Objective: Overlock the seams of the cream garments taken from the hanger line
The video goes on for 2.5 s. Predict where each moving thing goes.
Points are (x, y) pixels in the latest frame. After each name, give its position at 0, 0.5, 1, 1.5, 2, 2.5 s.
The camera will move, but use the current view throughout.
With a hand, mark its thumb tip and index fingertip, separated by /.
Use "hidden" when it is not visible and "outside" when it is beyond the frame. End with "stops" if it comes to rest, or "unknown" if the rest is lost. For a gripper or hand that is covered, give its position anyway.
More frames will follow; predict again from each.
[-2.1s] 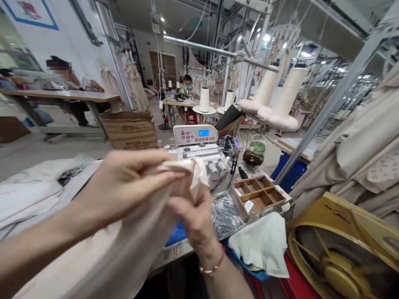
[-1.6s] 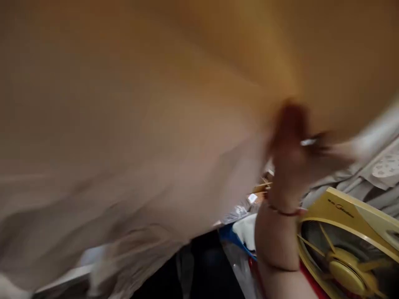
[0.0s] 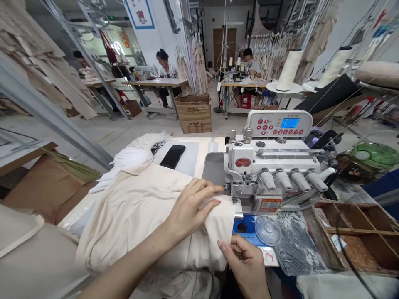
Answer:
cream garment: (150, 218) (152, 219) (155, 220) (155, 223) (161, 220) (158, 224)
left hand: (217, 198)/(224, 192) (221, 216)/(232, 210) (226, 210)/(230, 205) (233, 209)/(226, 209) (235, 209)/(224, 206) (223, 219)/(236, 209)
right hand: (220, 239)/(221, 252) (227, 238)/(224, 239) (232, 236)/(234, 235) (221, 240)/(220, 253) (216, 249)/(221, 274) (220, 248)/(231, 273)

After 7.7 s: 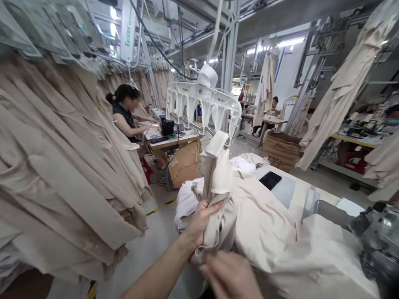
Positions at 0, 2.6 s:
cream garment: (265, 228) (278, 251)
left hand: (224, 203)/(224, 199) (263, 255)/(264, 242)

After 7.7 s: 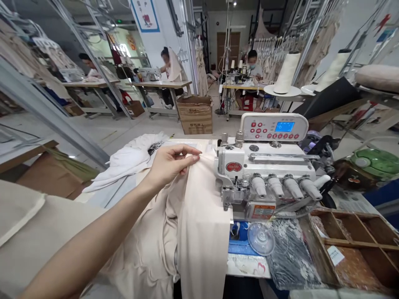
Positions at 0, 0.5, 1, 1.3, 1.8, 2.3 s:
cream garment: (171, 233) (174, 221) (176, 211) (170, 203) (164, 206) (162, 210)
left hand: (202, 157)/(199, 155) (207, 146)/(206, 136) (214, 166)/(221, 165) (215, 231)/(230, 219) (212, 224)/(224, 221) (218, 173)/(217, 179)

